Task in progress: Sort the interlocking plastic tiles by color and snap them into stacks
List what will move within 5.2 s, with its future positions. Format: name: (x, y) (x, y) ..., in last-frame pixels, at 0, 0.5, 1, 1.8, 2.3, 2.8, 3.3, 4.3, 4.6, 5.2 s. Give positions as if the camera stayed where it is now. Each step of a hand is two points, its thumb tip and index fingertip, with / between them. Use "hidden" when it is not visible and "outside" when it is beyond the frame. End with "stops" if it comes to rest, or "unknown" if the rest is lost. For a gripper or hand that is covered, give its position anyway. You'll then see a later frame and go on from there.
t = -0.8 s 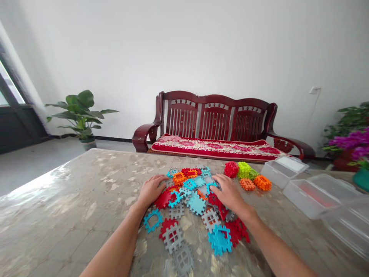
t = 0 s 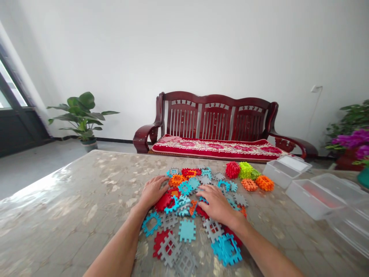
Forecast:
orange cutout tile: (177, 179) (177, 179) (177, 179) (177, 179) (177, 179) (177, 179) (177, 179) (181, 174) stops
right hand: (200, 203)/(195, 198) (193, 214)/(190, 199) (193, 203)/(192, 189) (208, 213)/(205, 196) (224, 192)/(221, 184) (234, 185)/(229, 181) (214, 186)/(209, 183) (180, 182)/(180, 169) (194, 182)/(189, 174) (183, 189)/(183, 178)

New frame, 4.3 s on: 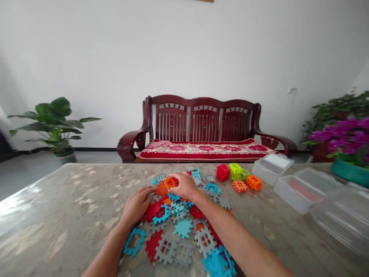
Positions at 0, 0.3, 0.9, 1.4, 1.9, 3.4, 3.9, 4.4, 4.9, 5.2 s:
orange cutout tile: (171, 182) (172, 182) (172, 182) (172, 182) (231, 173) (255, 180) (255, 180) (255, 180) (255, 180) hidden
orange frame tile: hidden hidden hidden (179, 177) (179, 177) (173, 179) (180, 178) (205, 186) (204, 185) (235, 172)
right hand: (170, 191)/(170, 177) (185, 190)/(179, 181) (174, 199)/(173, 187) (177, 198)/(171, 188) (231, 178)/(231, 170) (177, 181)/(172, 174) (186, 177)/(179, 175) (210, 186)/(205, 181) (203, 189)/(202, 182) (232, 175)/(232, 167)

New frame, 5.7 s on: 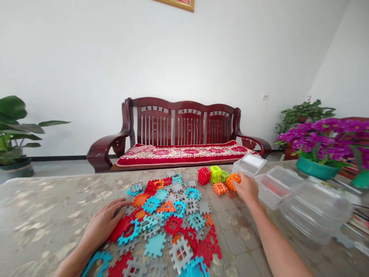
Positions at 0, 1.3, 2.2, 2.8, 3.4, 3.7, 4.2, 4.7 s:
orange frame tile: (158, 184) (159, 184) (177, 184) (200, 195) (200, 199) stops
right hand: (234, 180)/(237, 173) (163, 188)/(162, 179) (182, 179)/(178, 177) (201, 201)/(198, 190) (202, 203)/(201, 190) (202, 206)/(199, 199) unknown

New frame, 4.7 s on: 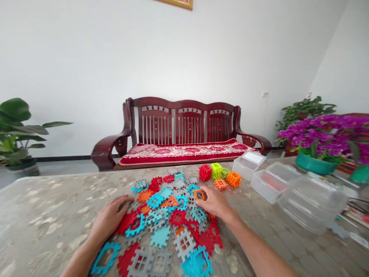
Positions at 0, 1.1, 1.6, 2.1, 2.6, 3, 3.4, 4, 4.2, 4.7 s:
orange frame tile: (200, 195) (236, 175) stops
solid orange tile: (145, 196) (145, 196) (145, 196) (145, 196) (145, 193) (159, 184) (182, 193) (190, 183) (216, 180) (221, 182)
right hand: (198, 201)/(199, 191) (236, 177)/(237, 168) (219, 178)/(215, 170) (165, 197)/(160, 193) (146, 197)/(149, 191) (166, 183)/(160, 183) (197, 190)/(188, 186) (192, 189)/(193, 176) (212, 182)/(219, 173) (218, 183)/(227, 177)

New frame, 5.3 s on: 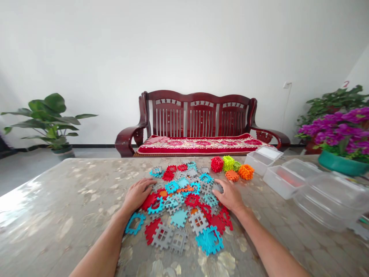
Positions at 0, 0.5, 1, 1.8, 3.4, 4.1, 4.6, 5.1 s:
solid grey tile: (218, 188) (221, 184) (219, 182) (202, 193) (202, 193) (202, 193) hidden hidden
left hand: (151, 187)/(157, 183) (151, 186)/(157, 183) (151, 187)/(157, 183) (148, 186)/(151, 176) unknown
right hand: (215, 189)/(214, 181) (219, 186)/(215, 177) (215, 180)/(212, 175) (215, 180)/(212, 180) (215, 178)/(212, 180) (216, 178)/(213, 180) (200, 188)/(196, 179) (192, 181)/(186, 178)

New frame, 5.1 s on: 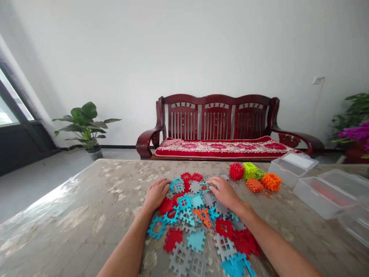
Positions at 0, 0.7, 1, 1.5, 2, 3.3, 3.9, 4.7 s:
orange cutout tile: (204, 187) hidden hidden hidden hidden (219, 181) (274, 174) (272, 179)
right hand: (211, 188)/(204, 185) (211, 189)/(203, 186) (212, 192)/(206, 188) (211, 187)/(209, 188) (210, 182)/(207, 183) (217, 185)/(218, 176) (274, 177)/(278, 167) (232, 182)/(228, 178)

